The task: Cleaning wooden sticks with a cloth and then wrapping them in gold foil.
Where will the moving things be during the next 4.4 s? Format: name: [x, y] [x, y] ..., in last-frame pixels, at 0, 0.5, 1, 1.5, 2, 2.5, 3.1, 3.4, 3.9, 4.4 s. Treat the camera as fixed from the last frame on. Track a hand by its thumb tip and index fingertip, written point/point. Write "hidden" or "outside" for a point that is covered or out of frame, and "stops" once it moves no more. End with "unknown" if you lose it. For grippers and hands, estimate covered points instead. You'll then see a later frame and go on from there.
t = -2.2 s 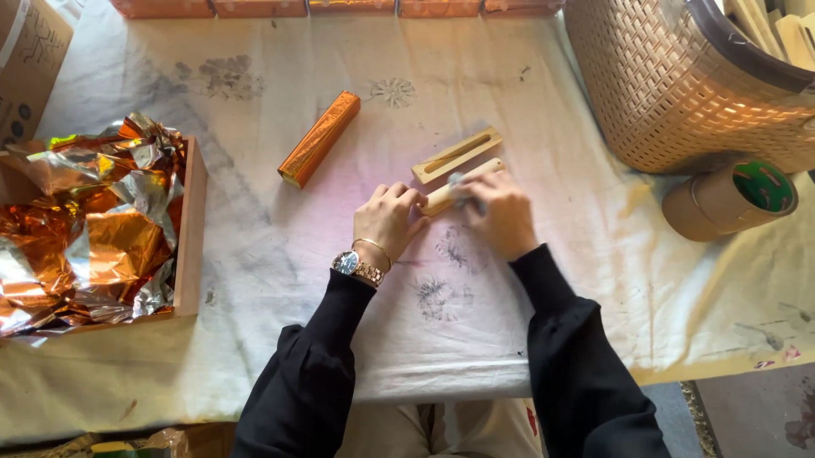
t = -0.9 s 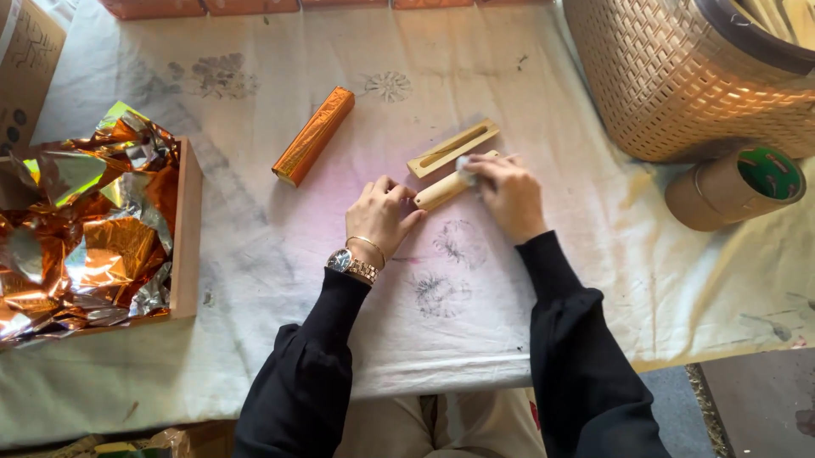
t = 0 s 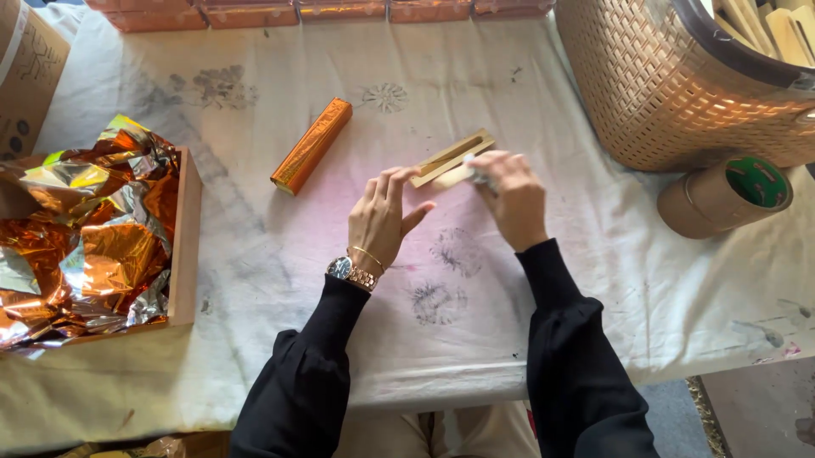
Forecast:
grooved wooden stick: [463, 172] [529, 162] [514, 169] stops
grooved wooden stick: [451, 156] [442, 163] [445, 178] [445, 173] [446, 184] [447, 185] [448, 184] [441, 185] [437, 176] [439, 183]
small white cloth: [481, 174] [548, 178] [446, 177] [421, 189] [441, 177] [443, 181] [411, 201] [467, 169] [458, 172] [468, 166]
left hand: [429, 199]/[411, 180] [424, 216]/[418, 178] [420, 215]/[415, 186] [419, 214]/[410, 176] [416, 217]/[406, 162] [416, 217]/[407, 164] [410, 214]/[404, 192] [415, 215]/[406, 192] [416, 206]/[405, 191] [411, 209]/[408, 196]
right hand: [470, 186]/[466, 166] [554, 144]/[547, 160] [457, 186]/[450, 170] [444, 205]/[426, 185] [456, 199]/[438, 179] [458, 203]/[439, 183] [431, 219]/[410, 205] [477, 182]/[464, 165] [471, 190]/[453, 170] [476, 182]/[461, 161]

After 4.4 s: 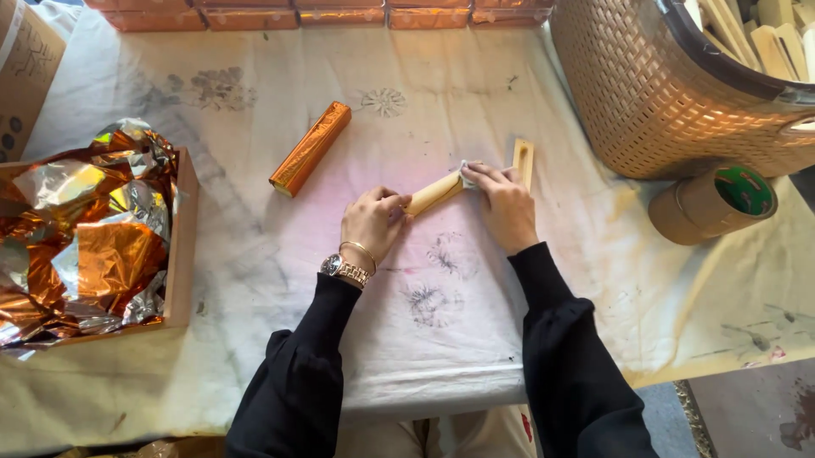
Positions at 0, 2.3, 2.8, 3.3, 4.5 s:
grooved wooden stick: [439, 191] [445, 223] [445, 223] [445, 223] [460, 193]
small white cloth: [469, 174] [464, 219] [464, 219] [464, 219] [413, 204]

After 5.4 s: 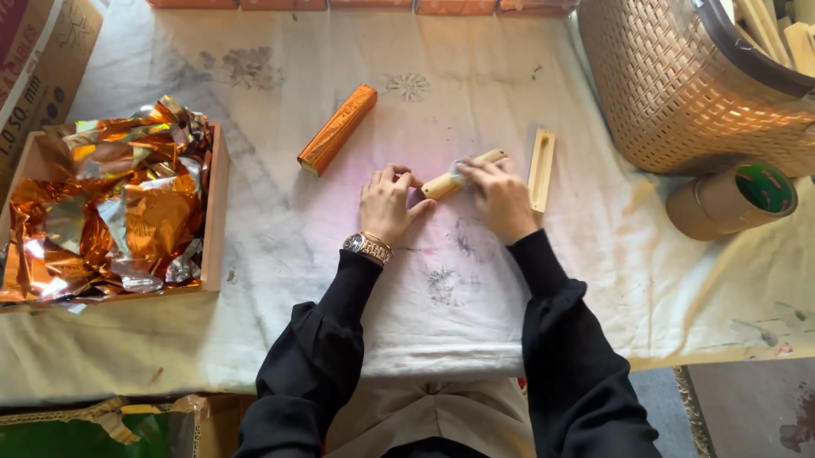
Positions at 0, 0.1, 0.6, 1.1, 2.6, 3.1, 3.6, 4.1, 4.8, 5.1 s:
grooved wooden stick: [463, 174] [468, 172] [465, 172] [466, 172] [467, 171] [466, 171] [456, 169] [452, 166] [471, 207] [468, 204]
small white cloth: [460, 172] [434, 186] [438, 185] [438, 185] [440, 181] [461, 170] [467, 161] [485, 154] [473, 156] [473, 157]
left hand: [431, 203]/[415, 185] [428, 202]/[414, 186] [427, 202]/[414, 186] [429, 202]/[414, 186] [428, 202]/[415, 184] [433, 202]/[416, 185] [417, 191]/[413, 179] [416, 186]/[412, 168] [458, 247]/[439, 179] [461, 238]/[450, 185]
right hand: [474, 185]/[460, 166] [458, 196]/[440, 176] [456, 192]/[442, 175] [456, 193]/[443, 177] [461, 190]/[445, 175] [477, 183]/[460, 166] [478, 176]/[464, 156] [495, 169]/[483, 144] [488, 167]/[476, 150] [484, 165]/[476, 147]

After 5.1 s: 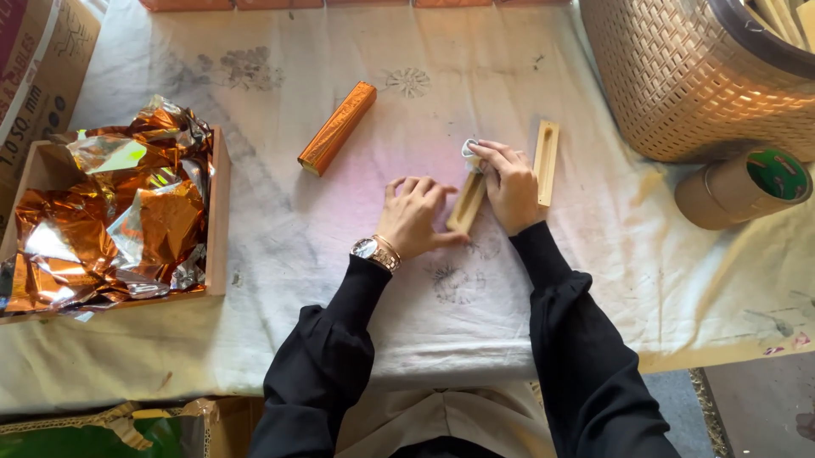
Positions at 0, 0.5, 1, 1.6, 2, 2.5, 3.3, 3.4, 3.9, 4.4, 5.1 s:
grooved wooden stick: [545, 163] [545, 163] [545, 163] [545, 163] [545, 163] [545, 163] [545, 163] [545, 163] [541, 165] [459, 149] [443, 176]
grooved wooden stick: [469, 201] [458, 173] [459, 174] [453, 172] [454, 165] [456, 164] [455, 165] [460, 164] [449, 162] [412, 156] [386, 162]
small white cloth: [472, 154] [457, 162] [460, 163] [482, 156] [442, 168] [437, 171] [450, 165] [423, 179] [547, 134] [470, 169] [450, 200]
left hand: [462, 236]/[451, 183] [427, 202]/[417, 157] [425, 199]/[416, 154] [422, 196]/[412, 153] [420, 196]/[411, 155] [422, 196]/[415, 158] [422, 196]/[417, 167] [418, 192]/[415, 169] [411, 189]/[401, 157] [426, 187]/[400, 139] [431, 198]/[426, 175]
right hand: [484, 161]/[475, 144] [471, 181]/[452, 164] [468, 177]/[459, 157] [489, 174]/[479, 153] [462, 186]/[443, 163] [455, 186]/[436, 168] [459, 187]/[442, 167] [440, 196]/[422, 179] [533, 151]/[543, 129] [486, 184]/[472, 170] [461, 207]/[447, 203]

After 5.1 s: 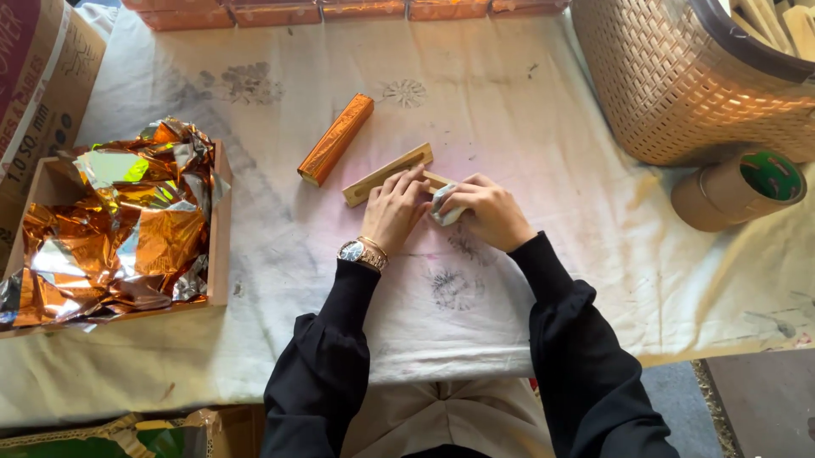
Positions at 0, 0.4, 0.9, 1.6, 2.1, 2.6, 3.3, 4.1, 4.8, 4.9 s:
grooved wooden stick: [441, 183] [444, 172] [461, 179] [449, 186] [449, 183] [449, 184] [435, 188] [448, 193] [437, 194] [437, 194]
grooved wooden stick: [387, 174] [387, 174] [387, 174] [387, 174] [387, 174] [390, 165] [403, 144] [449, 184] [438, 186] [438, 187]
small white cloth: [444, 206] [461, 176] [428, 186] [466, 162] [479, 156] [559, 152] stops
left hand: [430, 205]/[425, 182] [438, 202]/[415, 168] [430, 209]/[419, 160] [421, 215]/[411, 162] [421, 213]/[408, 152] [385, 180]/[379, 164] [393, 170]/[377, 142] [412, 192]/[407, 177] [398, 204]/[396, 181] [398, 204]/[396, 180]
right hand: [459, 213]/[445, 210] [463, 189]/[463, 173] [449, 212]/[423, 192] [474, 183]/[459, 169] [488, 175]/[471, 165] [502, 172]/[514, 139] [458, 192]/[460, 165] [478, 184]/[481, 160] [473, 202]/[468, 170] [473, 202]/[468, 170]

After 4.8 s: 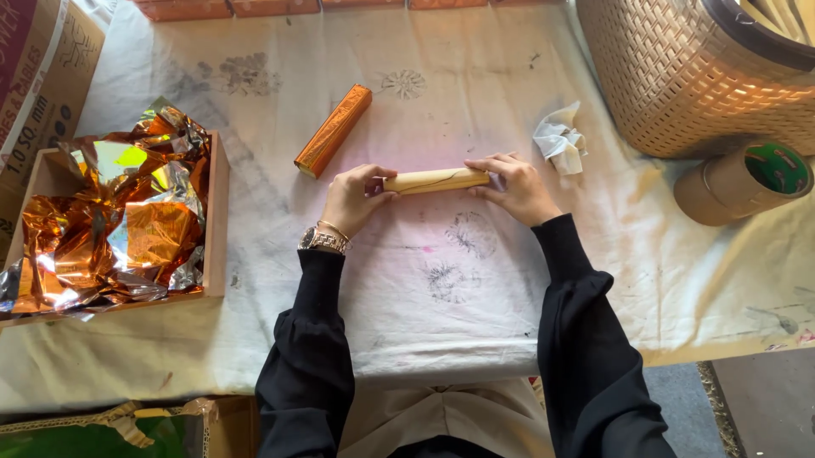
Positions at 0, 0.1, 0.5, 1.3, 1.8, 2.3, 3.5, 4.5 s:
grooved wooden stick: [436, 186] [435, 186] [437, 185] [437, 188] [415, 204] stops
grooved wooden stick: [436, 178] [435, 179] [437, 178] [437, 181] [413, 197] stops
crumpled gold foil sheets: [120, 216] [120, 216] [120, 216] [120, 216] [120, 216] [93, 228] [105, 221] [121, 214]
left hand: [396, 196]/[394, 173] [396, 196]/[394, 172] [395, 195]/[388, 155] [401, 203]/[390, 158] [400, 171]/[383, 147] [144, 153]/[49, 154] [277, 286]/[246, 248] [181, 236]/[154, 207]
right hand: [472, 194]/[467, 162] [472, 194]/[467, 162] [476, 191]/[469, 161] [472, 199]/[471, 155] [487, 171]/[488, 138] [478, 162]/[489, 128] [437, 191]/[434, 170] [204, 242]/[122, 207]

